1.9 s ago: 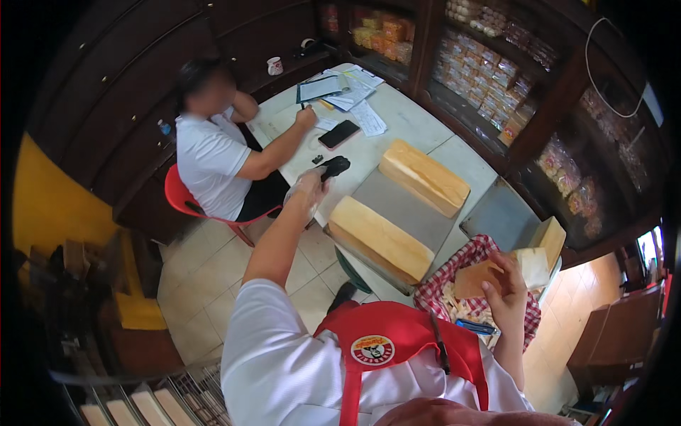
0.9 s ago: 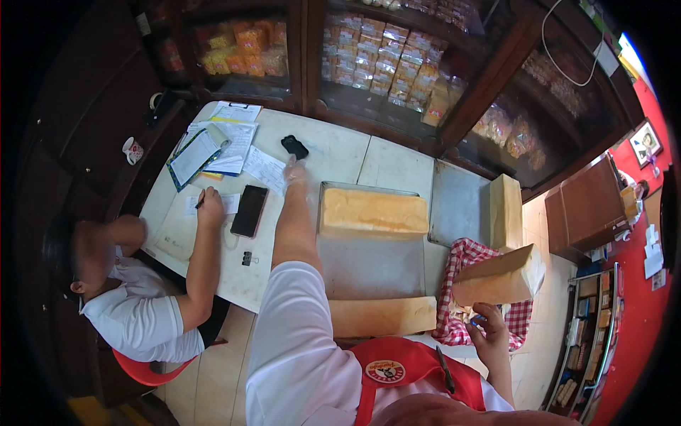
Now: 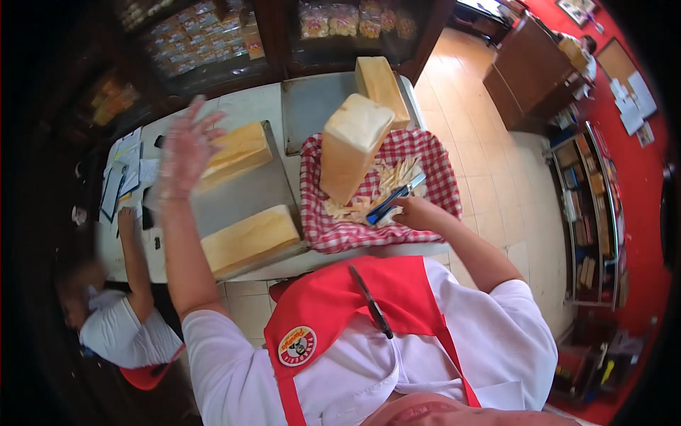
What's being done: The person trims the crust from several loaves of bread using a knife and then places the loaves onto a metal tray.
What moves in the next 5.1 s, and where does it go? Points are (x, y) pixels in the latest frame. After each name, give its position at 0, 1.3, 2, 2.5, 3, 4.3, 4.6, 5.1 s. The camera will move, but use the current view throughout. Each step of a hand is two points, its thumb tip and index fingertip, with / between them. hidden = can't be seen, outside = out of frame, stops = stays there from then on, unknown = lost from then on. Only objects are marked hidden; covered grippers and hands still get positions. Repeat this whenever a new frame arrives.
long loaf of bread: (352, 149) (356, 151) (356, 158) (356, 157) (359, 147) (383, 149) (387, 142) (375, 150)
blue-handled knife: (394, 199) (441, 180) (399, 157) (400, 156) (398, 170) (429, 164) (430, 156) (409, 136)
left hand: (174, 120)/(208, 101) (342, 145)/(342, 115) (377, 167)/(311, 138) (378, 168)/(311, 144) (388, 157)/(318, 131) (402, 158)/(361, 131) (409, 152)/(365, 110) (397, 173)/(374, 140)
right hand: (394, 220)/(390, 204) (450, 188)/(436, 167) (403, 140)/(392, 145) (394, 130)/(390, 149) (391, 146)/(385, 163) (420, 148)/(423, 164) (424, 136)/(420, 151) (411, 133)/(418, 141)

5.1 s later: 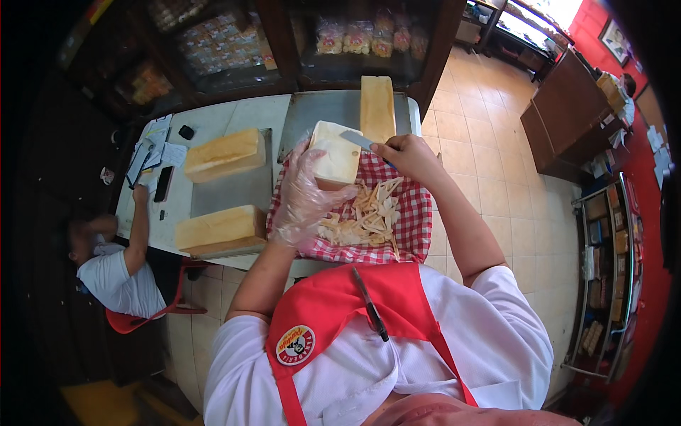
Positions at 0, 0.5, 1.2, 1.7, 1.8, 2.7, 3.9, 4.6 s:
long loaf of bread: (332, 163) (335, 162) (324, 169) (312, 165) (314, 167) (329, 194) (323, 162) (306, 158)
blue-handled knife: (381, 153) (387, 171) (395, 166) (391, 169) (390, 164) (355, 159) (364, 178) (361, 179)
left hand: (350, 189)/(321, 152) (366, 183)/(317, 149) (316, 167)/(313, 152) (316, 156)/(294, 135) (328, 174)/(311, 154) (342, 219)/(323, 202) (327, 172)/(304, 150) (315, 153)/(281, 132)
right hand: (374, 148)/(389, 159) (373, 161)/(386, 167) (385, 146)/(384, 157) (383, 146)/(380, 155) (382, 143)/(378, 154) (347, 151)/(357, 160) (357, 170)/(367, 182) (363, 153)/(355, 160)

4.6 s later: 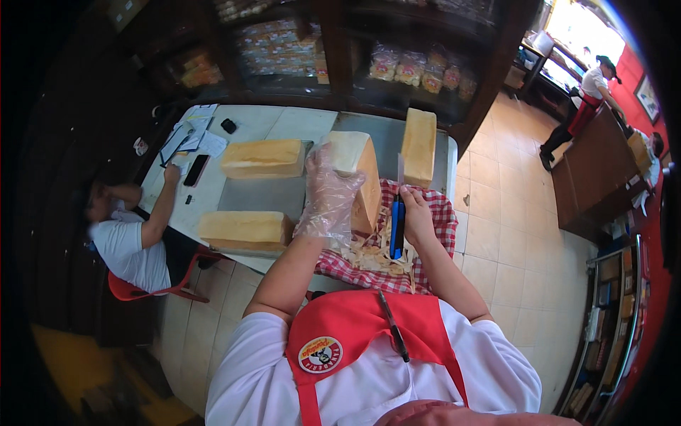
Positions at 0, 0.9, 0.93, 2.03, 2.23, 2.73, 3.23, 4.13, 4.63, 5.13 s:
long loaf of bread: (351, 179) (347, 170) (348, 170) (337, 178) (339, 177) (340, 173) (344, 174) (344, 186) (329, 173) (305, 148)
blue-handled knife: (398, 210) (380, 195) (380, 195) (364, 190) (364, 193) (362, 195) (370, 183) (405, 213) (386, 232) (399, 189)
left hand: (361, 176)/(332, 147) (370, 185)/(343, 158) (369, 186)/(343, 159) (349, 193)/(326, 169) (350, 192)/(327, 168) (348, 190)/(328, 161) (344, 193)/(331, 159) (325, 149)/(315, 137) (279, 137)/(281, 130) (253, 157)/(297, 136)
right hand: (405, 185)/(396, 190) (389, 165)/(388, 163) (389, 165)/(388, 163) (368, 168)/(366, 167) (369, 171)/(366, 169) (366, 170)/(363, 168) (372, 162)/(371, 159) (408, 194)/(402, 197) (398, 206)/(385, 209) (415, 168)/(399, 169)

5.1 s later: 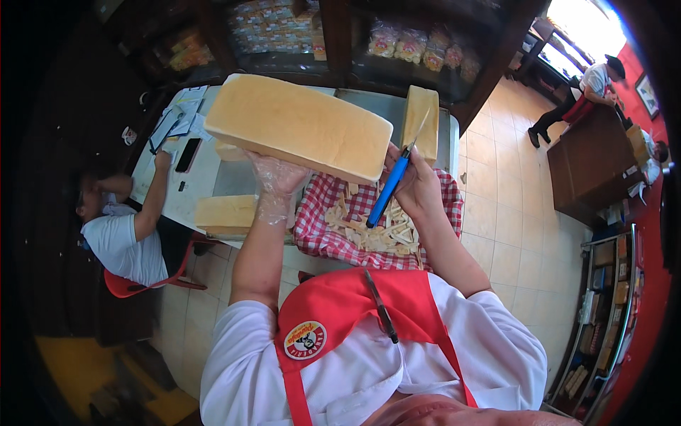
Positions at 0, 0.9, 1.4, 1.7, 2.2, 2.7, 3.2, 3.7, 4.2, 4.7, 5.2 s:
long loaf of bread: (300, 128) hidden hidden hidden hidden hidden hidden (325, 168) (319, 177) stops
blue-handled knife: (399, 169) (403, 168) (405, 171) (401, 169) (415, 173) (415, 161) (414, 202) (412, 192) (406, 210) (396, 219) (392, 195)
right hand: (415, 147)/(398, 149) (397, 161)/(400, 161) (403, 170)/(408, 167) (401, 170)/(405, 166) (412, 167)/(413, 171) (415, 162)/(423, 167) (410, 176)/(407, 190) (416, 162)/(403, 168) (397, 187)/(398, 201) (382, 197)/(386, 209) (383, 195)/(394, 198)

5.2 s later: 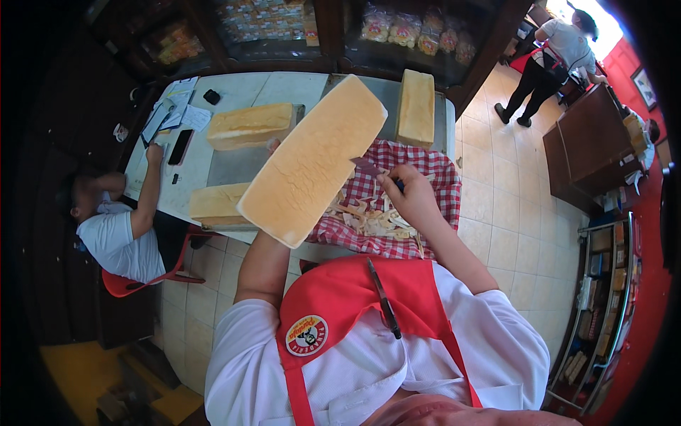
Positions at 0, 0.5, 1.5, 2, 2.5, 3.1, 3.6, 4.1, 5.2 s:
long loaf of bread: (314, 161) (316, 162) (307, 132) (337, 141) (345, 178) (323, 126) (377, 151) (395, 154) (383, 158)
blue-handled knife: (389, 179) (395, 181) (408, 191) (401, 203) (422, 175) (432, 152) (418, 158) (442, 198) (446, 202)
left hand: (272, 144)/(317, 132) (275, 145)/(322, 131) (264, 125)/(293, 111) (323, 143)/(299, 102) (299, 135)/(346, 137) (318, 132)/(308, 102) (391, 177)/(348, 121) (412, 175)/(367, 130) (359, 149)/(371, 127)
right hand: (381, 179)/(392, 182) (386, 170)/(399, 169) (413, 165)/(398, 170) (409, 170)/(398, 182) (432, 149)/(422, 157) (444, 113)/(419, 116) (419, 158)/(421, 169) (436, 173)/(432, 186) (450, 168)/(441, 169)

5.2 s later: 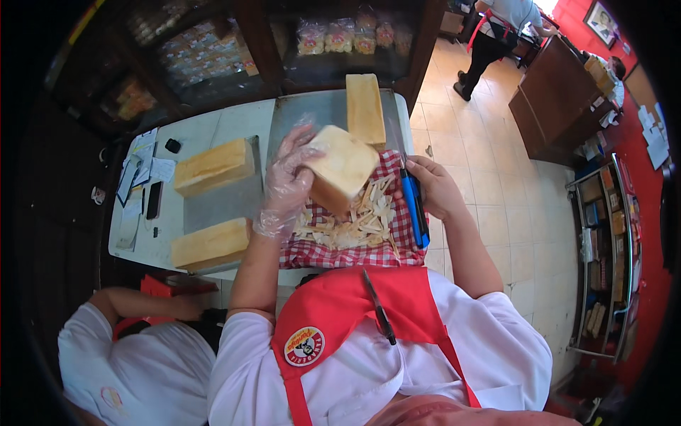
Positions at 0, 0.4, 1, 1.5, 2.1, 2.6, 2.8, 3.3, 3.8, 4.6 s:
long loaf of bread: (338, 170) (348, 167) (359, 161) (350, 157) (359, 175) (328, 161) (368, 171) (394, 178) (326, 175) (224, 204)
blue-handled knife: (412, 197) (395, 177) (407, 201) (416, 192) (403, 175) (409, 188) (417, 182) (462, 220) (409, 190) (281, 197)
left hand: (314, 168)/(320, 144) (367, 190)/(318, 141) (381, 178)/(330, 139) (366, 177)/(326, 117) (354, 204)/(351, 147) (320, 160)/(310, 116) (317, 150)/(318, 138) (310, 167)/(324, 160) (237, 181)/(246, 169) (182, 211)/(190, 210)
right hand: (407, 163)/(399, 166) (398, 177)/(400, 180) (400, 180)/(399, 185) (406, 177)/(403, 181) (398, 172)/(398, 174) (402, 169)/(400, 181) (419, 154)/(408, 164) (467, 181)/(451, 178) (428, 151)/(411, 154) (269, 174)/(269, 186)

